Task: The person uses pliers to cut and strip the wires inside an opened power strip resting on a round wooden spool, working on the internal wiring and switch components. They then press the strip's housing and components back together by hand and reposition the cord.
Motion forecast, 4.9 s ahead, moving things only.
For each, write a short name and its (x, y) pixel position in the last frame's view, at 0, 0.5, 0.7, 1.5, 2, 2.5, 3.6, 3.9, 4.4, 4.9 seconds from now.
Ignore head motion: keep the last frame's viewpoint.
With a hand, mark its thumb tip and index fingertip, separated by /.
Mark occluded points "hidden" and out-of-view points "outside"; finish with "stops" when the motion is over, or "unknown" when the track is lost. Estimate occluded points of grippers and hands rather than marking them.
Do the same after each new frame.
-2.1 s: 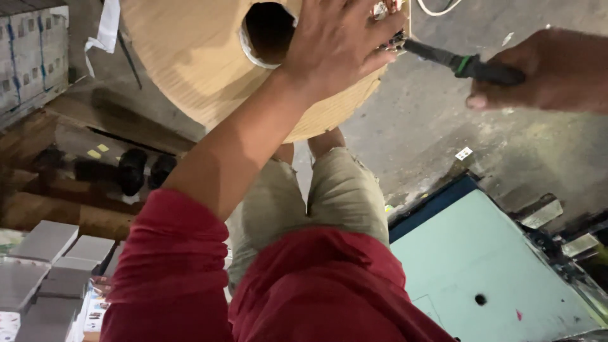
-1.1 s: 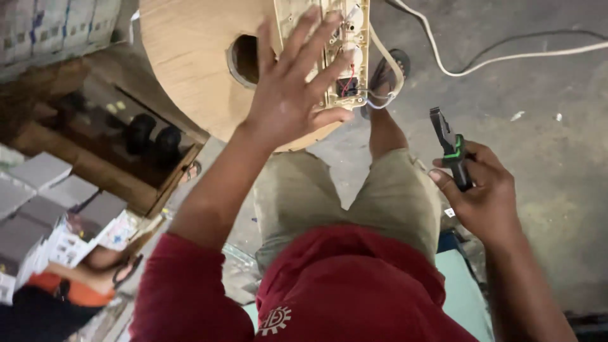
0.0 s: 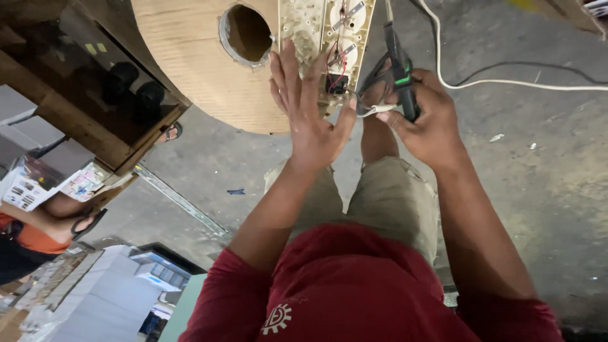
green and black pliers: (402, 76) (412, 63) (443, 56) (254, 20) (263, 39) (245, 66) stops
white power cord: (389, 14) (376, 37) (510, 56) (510, 56) (510, 56) (510, 56) outside outside outside outside
left hand: (353, 100)/(320, 53) (347, 101)/(319, 63) (343, 104)/(313, 67) (288, 117)/(255, 93) (287, 114)/(253, 86) (419, 94)/(417, 68) (411, 88)/(413, 65) (412, 88)/(417, 64) (411, 84)/(424, 65) (415, 82)/(428, 66)
right hand: (382, 114)/(394, 99) (387, 104)/(392, 86) (411, 99)/(417, 72) (279, 66)/(275, 33) (300, 97)/(295, 59) (494, 82)/(471, 68) (418, 120)/(415, 114) (407, 115)/(410, 107) (408, 115)/(415, 109) (404, 108)/(411, 111)

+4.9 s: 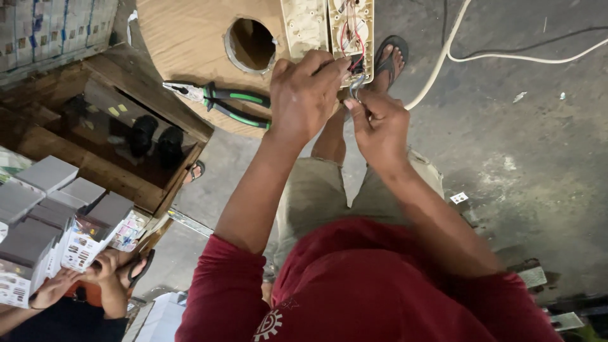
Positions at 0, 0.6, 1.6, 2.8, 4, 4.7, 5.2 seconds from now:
white power cord: (441, 59) (433, 50) (451, 36) (374, 24) (378, 29) (399, 2) (398, 25)
left hand: (344, 77)/(348, 62) (340, 75)/(348, 57) (341, 80)/(365, 59) (354, 51)/(363, 32) (362, 45)/(369, 35) (366, 69)/(389, 22) (365, 60)/(330, 6)
right hand: (348, 101)/(356, 102) (352, 99)/(352, 89) (349, 100)/(371, 87) (361, 68)/(343, 71) (354, 61)/(349, 72) (368, 67)/(383, 56) (363, 71)/(372, 68)

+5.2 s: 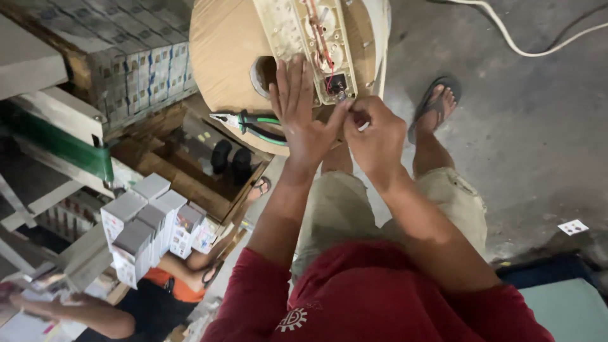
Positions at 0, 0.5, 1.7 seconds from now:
opened power strip with wiring: (323, 38) (323, 38) (386, 57)
white power cord: (382, 66) (383, 74) (337, 168)
left hand: (349, 101)/(306, 62) (344, 108)/(312, 66) (347, 128)/(348, 72)
right hand: (347, 110)/(356, 106) (358, 123)/(359, 112) (405, 81)/outside

